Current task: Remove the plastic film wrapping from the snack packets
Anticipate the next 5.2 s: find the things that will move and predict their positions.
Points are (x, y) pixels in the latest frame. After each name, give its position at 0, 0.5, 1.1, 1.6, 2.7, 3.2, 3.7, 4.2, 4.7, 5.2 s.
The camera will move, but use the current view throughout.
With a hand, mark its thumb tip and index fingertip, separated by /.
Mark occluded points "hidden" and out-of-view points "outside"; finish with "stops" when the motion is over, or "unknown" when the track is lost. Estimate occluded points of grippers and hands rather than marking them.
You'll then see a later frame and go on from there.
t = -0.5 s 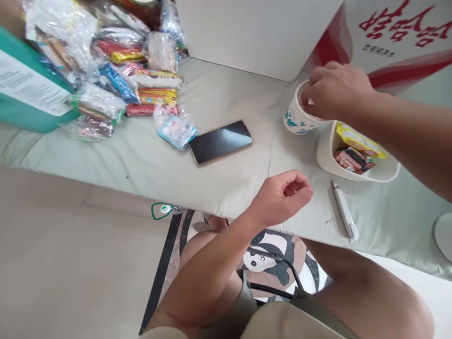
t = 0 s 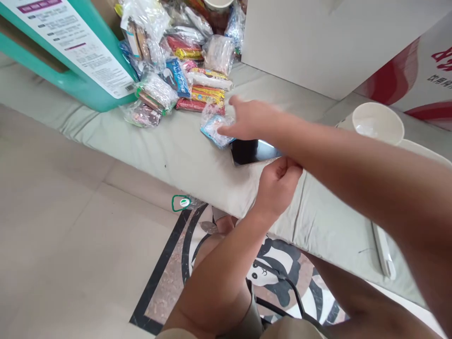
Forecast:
light blue snack packet: (216, 130) (294, 122) (332, 183) (360, 209) (348, 224) (312, 177) (340, 209) (386, 214) (332, 199) (336, 203)
clear plastic wrapping sheet: (214, 121) (298, 104) (341, 171) (368, 200) (359, 215) (311, 197) (352, 224) (372, 230) (318, 207) (315, 207)
white craft knife: (383, 250) (376, 237) (370, 223) (377, 229) (406, 225) stops
left hand: (296, 166)/(291, 178) (288, 154)/(284, 161) (352, 193)/(334, 179) (383, 211)/(355, 205) (369, 215)/(347, 212) (319, 161)/(315, 168) (362, 195)/(328, 201) (364, 245)/(359, 223) (310, 210)/(312, 222) (331, 180)/(313, 191)
right hand: (221, 129)/(234, 105) (284, 134)/(295, 100) (373, 230)/(373, 232) (372, 232)/(362, 243) (380, 231)/(368, 228) (384, 255)/(375, 259) (408, 234)/(386, 237) (435, 264)/(397, 257) (331, 225)/(324, 203) (334, 219)/(326, 218)

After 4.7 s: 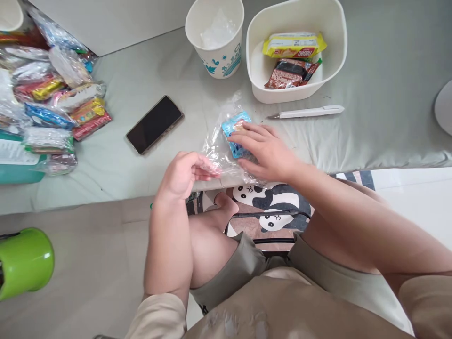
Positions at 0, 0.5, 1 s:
light blue snack packet: (238, 134) (244, 135) (235, 146)
left hand: (202, 161)/(211, 169) (207, 121)/(206, 140) (178, 126)/(183, 148)
right hand: (242, 159)/(228, 143) (241, 152)/(242, 154) (279, 134)/(272, 130)

